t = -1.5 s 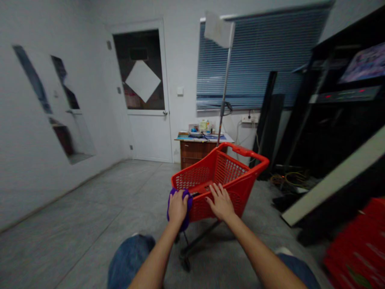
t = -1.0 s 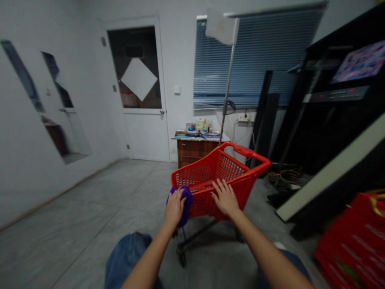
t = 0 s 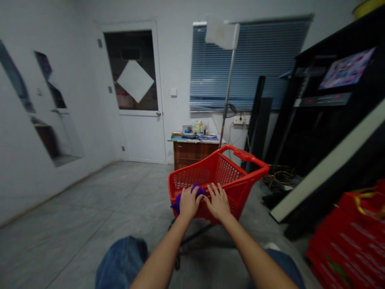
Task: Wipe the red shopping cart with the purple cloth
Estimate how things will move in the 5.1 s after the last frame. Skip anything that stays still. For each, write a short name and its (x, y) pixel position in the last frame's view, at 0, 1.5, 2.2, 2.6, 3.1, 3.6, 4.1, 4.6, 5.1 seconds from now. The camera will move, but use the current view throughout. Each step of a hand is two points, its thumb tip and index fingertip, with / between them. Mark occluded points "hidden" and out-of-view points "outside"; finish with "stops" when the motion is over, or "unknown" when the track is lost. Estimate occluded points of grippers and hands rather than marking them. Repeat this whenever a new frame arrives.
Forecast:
red shopping cart: (217, 187) (214, 189) (214, 189) (214, 187) (211, 186) (208, 183) stops
purple cloth: (189, 199) (183, 194) (193, 194) (206, 194) (209, 192) (206, 190) (195, 187) (201, 187) (201, 186)
left hand: (200, 194)/(198, 187) (185, 187)/(187, 183) (195, 185)/(196, 181) (210, 187)/(210, 182) (212, 186)/(214, 179) (208, 180)/(211, 175) (199, 176)/(201, 173) (203, 177)/(205, 174) (204, 174)/(205, 171)
right hand: (204, 195)/(209, 185) (213, 192)/(222, 181) (217, 192)/(225, 181) (221, 191)/(229, 180) (215, 190)/(226, 179) (216, 189)/(227, 177) (221, 191)/(237, 176) (225, 192)/(241, 177) (220, 190)/(229, 174)

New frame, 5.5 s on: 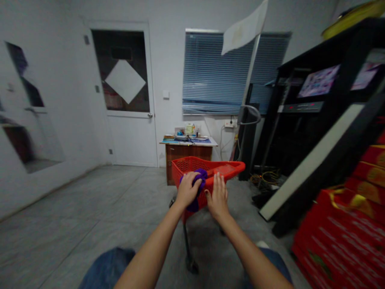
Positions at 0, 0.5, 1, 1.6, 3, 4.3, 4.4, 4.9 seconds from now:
purple cloth: (194, 189) (185, 187) (178, 183) (176, 178) (190, 173) (188, 180) (184, 178) (181, 183)
left hand: (199, 180)/(201, 175) (193, 175)/(195, 170) (188, 174)/(187, 169) (185, 176)/(184, 167) (199, 178)/(197, 167) (192, 174)/(194, 168) (188, 170)/(189, 165) (183, 173)/(186, 169)
right hand: (206, 189)/(217, 175) (209, 181)/(217, 169) (214, 181)/(219, 169) (204, 182)/(211, 170) (204, 183)/(209, 171) (200, 195)/(209, 177) stops

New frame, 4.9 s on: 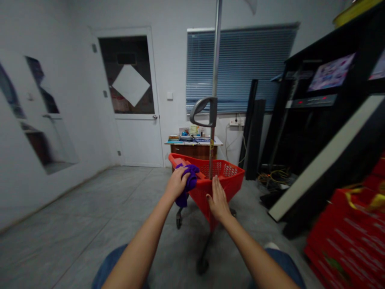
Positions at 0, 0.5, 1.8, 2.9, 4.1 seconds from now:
purple cloth: (186, 182) (191, 179) (174, 187) (170, 183) (173, 180)
left hand: (188, 172)/(191, 169) (196, 193)/(204, 186) (193, 184)/(190, 176) (183, 179)/(181, 172) (183, 177)/(182, 170)
right hand: (206, 194)/(214, 177) (217, 181)/(210, 175) (203, 197)/(203, 186) (198, 196)/(199, 185) (199, 193)/(202, 182)

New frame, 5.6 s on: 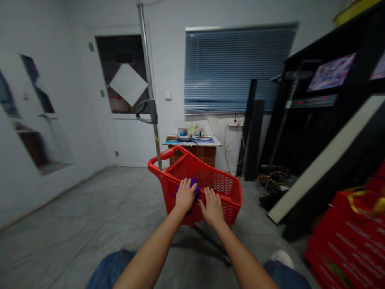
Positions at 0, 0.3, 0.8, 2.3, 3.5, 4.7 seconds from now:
red shopping cart: (196, 189) (196, 190) (196, 189) (196, 189) (190, 188) (186, 187)
purple cloth: (189, 193) (179, 190) (194, 196) (198, 203) (194, 206) (191, 213)
left hand: (196, 191)/(196, 183) (184, 184)/(185, 177) (200, 194)/(202, 186) (201, 193)/(203, 186) (197, 198)/(200, 191) (196, 209)/(200, 201)
right hand: (200, 199)/(205, 188) (201, 200)/(205, 188) (202, 200)/(207, 189) (218, 202)/(218, 193) (209, 210)/(211, 198) (210, 211)/(209, 198)

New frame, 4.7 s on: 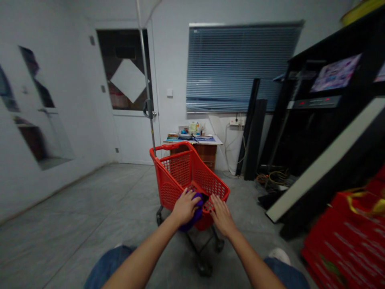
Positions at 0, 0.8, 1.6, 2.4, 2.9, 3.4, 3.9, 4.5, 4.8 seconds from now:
purple cloth: (192, 210) (186, 207) (175, 212) (177, 213) (176, 207) (179, 210) (170, 208) stops
left hand: (198, 206)/(201, 199) (190, 201)/(194, 194) (179, 206)/(185, 200) (182, 209)/(185, 200) (183, 206)/(185, 198) (189, 207)/(193, 197) (174, 205)/(179, 197) (183, 207)/(186, 198) (177, 202)/(181, 194)
right hand: (210, 208)/(210, 196) (215, 203)/(214, 194) (209, 207)/(210, 197) (203, 207)/(204, 199) (197, 207)/(198, 198) (196, 206)/(197, 198) (197, 206)/(198, 198) (196, 211)/(197, 198) (197, 210)/(197, 198)

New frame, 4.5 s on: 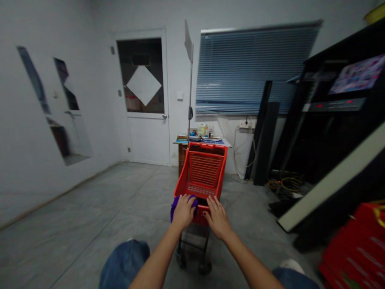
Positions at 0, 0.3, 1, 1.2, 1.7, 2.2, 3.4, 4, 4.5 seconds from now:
red shopping cart: (201, 185) (202, 184) (203, 184) (203, 184) (203, 184) (204, 185) (214, 187) (218, 188) (217, 187)
purple cloth: (183, 208) (182, 208) (178, 206) (182, 207) (176, 203) (181, 208) (185, 214) (186, 216) (184, 209)
left hand: (192, 206)/(195, 198) (187, 201)/(190, 194) (182, 199)/(185, 192) (192, 203)/(193, 195) (182, 200)/(184, 192) (182, 203)/(187, 196) (190, 204)/(193, 199) (192, 204)/(195, 201) (191, 200)/(191, 193)
right hand: (205, 211)/(206, 199) (206, 210)/(206, 199) (205, 212)/(208, 199) (203, 210)/(207, 198) (203, 210)/(205, 199) (199, 216)/(204, 204) (204, 207)/(206, 195) (203, 208)/(205, 195) (209, 197)/(214, 187)

